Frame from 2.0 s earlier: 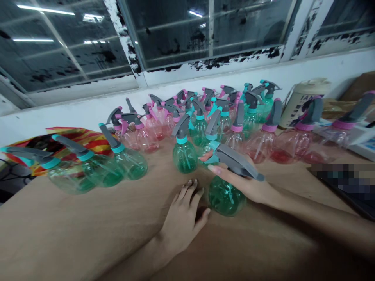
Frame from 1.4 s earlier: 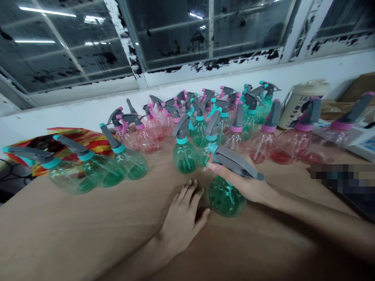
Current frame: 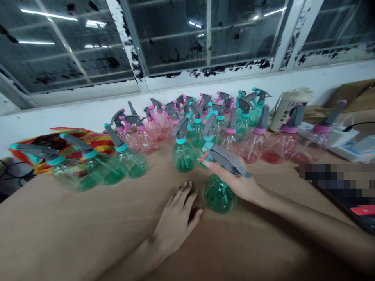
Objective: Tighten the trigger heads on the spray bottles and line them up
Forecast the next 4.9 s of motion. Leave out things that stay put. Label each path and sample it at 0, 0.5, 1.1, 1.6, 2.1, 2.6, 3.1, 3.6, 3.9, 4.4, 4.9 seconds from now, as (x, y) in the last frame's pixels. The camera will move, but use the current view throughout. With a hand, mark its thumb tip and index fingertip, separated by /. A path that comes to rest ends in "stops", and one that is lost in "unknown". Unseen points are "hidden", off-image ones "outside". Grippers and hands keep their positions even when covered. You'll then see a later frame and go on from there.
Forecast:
green spray bottle with grey trigger head: (221, 184) (220, 192) (211, 201) (207, 203) (210, 200) (182, 185) (160, 164) (158, 158) (156, 157) (156, 154) (156, 154)
green spray bottle with grey trigger head: (183, 149) (183, 149) (183, 149) (183, 149) (183, 149) (183, 149) (183, 149) (183, 149) (183, 149) (183, 149) (181, 158)
left hand: (198, 211)/(197, 192) (176, 240)/(177, 214) (174, 244)/(174, 216) (177, 244)/(176, 216) (177, 248)/(175, 216) (162, 255)/(158, 224) (164, 257)/(158, 226) (164, 257)/(159, 226) (164, 258)/(159, 226) (162, 257)/(158, 225) (157, 256)/(157, 225)
right hand: (206, 165)/(203, 161) (203, 174)/(197, 163) (191, 182)/(188, 172) (185, 190)/(184, 179) (211, 220)/(208, 173) (179, 201)/(187, 174) (152, 174)/(165, 155) (151, 165)/(160, 148) (150, 167)/(158, 144) (181, 155)/(191, 145) (172, 161)/(188, 152)

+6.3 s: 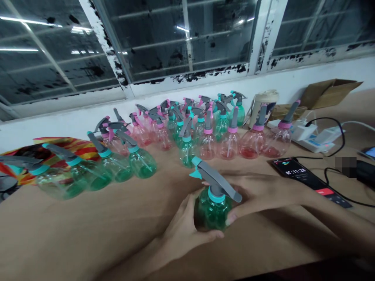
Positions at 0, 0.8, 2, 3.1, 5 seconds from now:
green spray bottle with grey trigger head: (213, 202) (198, 187) (195, 183) (192, 178) (193, 180)
left hand: (221, 238)/(206, 189) (188, 210)/(183, 182) unknown
right hand: (234, 223)/(204, 187) (195, 178)/(185, 163) (194, 178)/(184, 162) (189, 172)/(186, 170) (191, 174)/(189, 173)

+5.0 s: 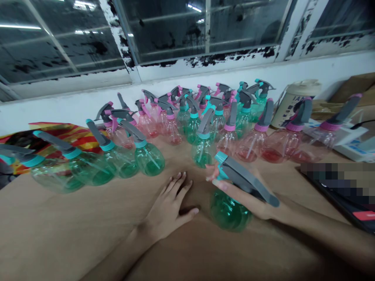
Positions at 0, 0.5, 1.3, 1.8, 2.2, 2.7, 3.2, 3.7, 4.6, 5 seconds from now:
right hand: (217, 182)/(213, 181) (217, 181)/(206, 161) (216, 184)/(215, 186) unknown

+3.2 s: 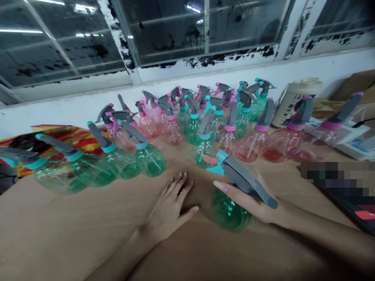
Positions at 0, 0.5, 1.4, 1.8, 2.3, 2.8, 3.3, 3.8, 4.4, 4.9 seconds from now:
green spray bottle with grey trigger head: (231, 198) (232, 198) (231, 200) (230, 200) (198, 172) (178, 158) (174, 152) (176, 150) stops
left hand: (196, 208)/(192, 182) (195, 208)/(193, 182) (196, 208)/(192, 183) (198, 208)/(193, 184) (192, 202)/(185, 189) (182, 195)/(180, 189) (187, 197)/(182, 187) (187, 196)/(183, 181) stops
right hand: (216, 185)/(207, 162) (217, 186)/(208, 165) (215, 205)/(208, 174) (227, 207)/(224, 182) (192, 171)/(196, 163) (169, 153)/(176, 148) (164, 147)/(172, 131) (170, 152)/(175, 136) (212, 147)/(217, 140) (196, 143)/(208, 139)

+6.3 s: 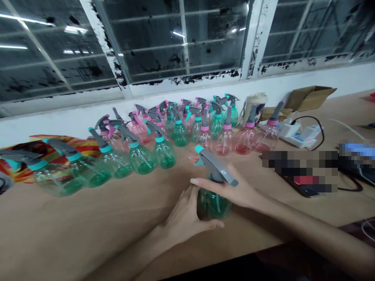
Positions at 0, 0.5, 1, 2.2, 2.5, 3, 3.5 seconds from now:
green spray bottle with grey trigger head: (215, 194) (215, 175) (210, 170) (208, 169) (205, 167) (202, 167) (202, 168)
left hand: (221, 226)/(207, 183) (186, 199)/(181, 176) unknown
right hand: (196, 183)/(195, 169) (204, 161)/(199, 148) (200, 156)/(195, 145) (202, 158)/(193, 151) (194, 154)/(193, 151) (190, 156)/(186, 148) (190, 158)/(186, 148)

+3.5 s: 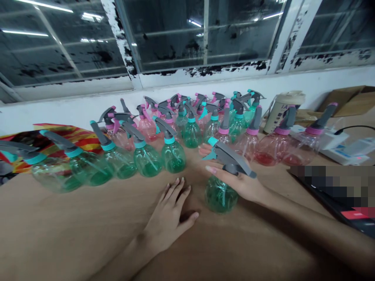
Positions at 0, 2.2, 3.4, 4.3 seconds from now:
green spray bottle with grey trigger head: (223, 185) hidden (236, 196) (233, 191)

